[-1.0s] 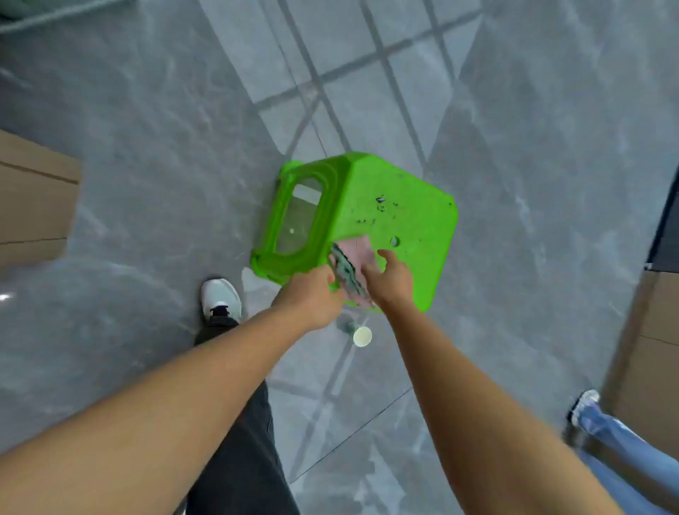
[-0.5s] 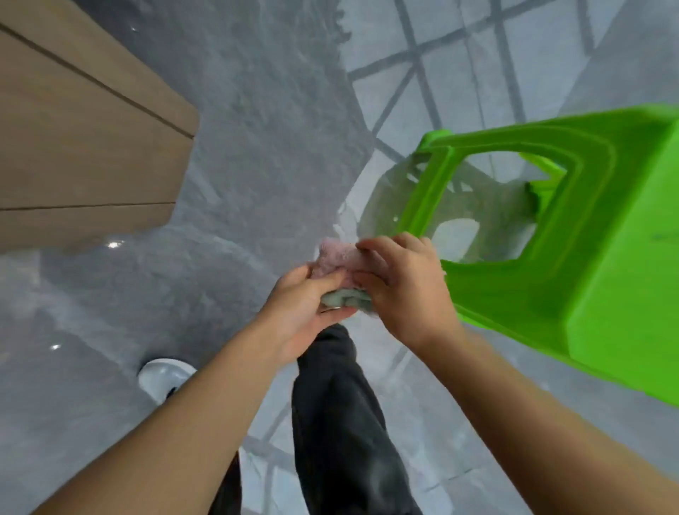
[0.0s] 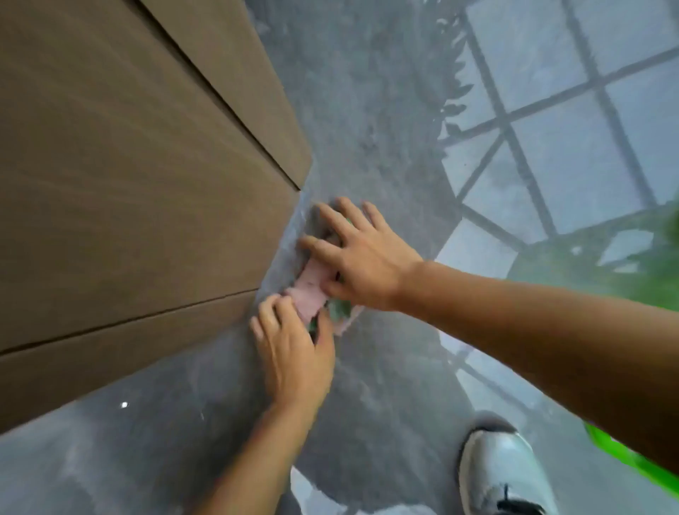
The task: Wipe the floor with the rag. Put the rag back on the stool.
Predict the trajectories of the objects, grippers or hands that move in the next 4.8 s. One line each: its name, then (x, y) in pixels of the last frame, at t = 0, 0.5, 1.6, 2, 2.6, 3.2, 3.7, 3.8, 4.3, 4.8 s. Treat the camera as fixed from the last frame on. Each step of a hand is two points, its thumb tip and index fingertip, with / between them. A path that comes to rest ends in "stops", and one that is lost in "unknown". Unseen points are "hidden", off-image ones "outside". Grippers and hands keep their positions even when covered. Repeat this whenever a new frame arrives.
pink and green rag: (321, 292) (349, 203) (273, 323) (251, 356) (89, 306) (265, 357) hidden hidden hidden hidden
left hand: (320, 314)/(295, 309) (317, 353)/(280, 322) (267, 405)/(224, 389) (266, 400)/(217, 387) (263, 400)/(208, 395) (255, 381)/(231, 368) unknown
right hand: (329, 280)/(310, 236) (342, 269)/(312, 235) (283, 376)/(245, 344) (265, 402)/(226, 372) (100, 342)/(64, 302) (272, 348)/(261, 329) unknown

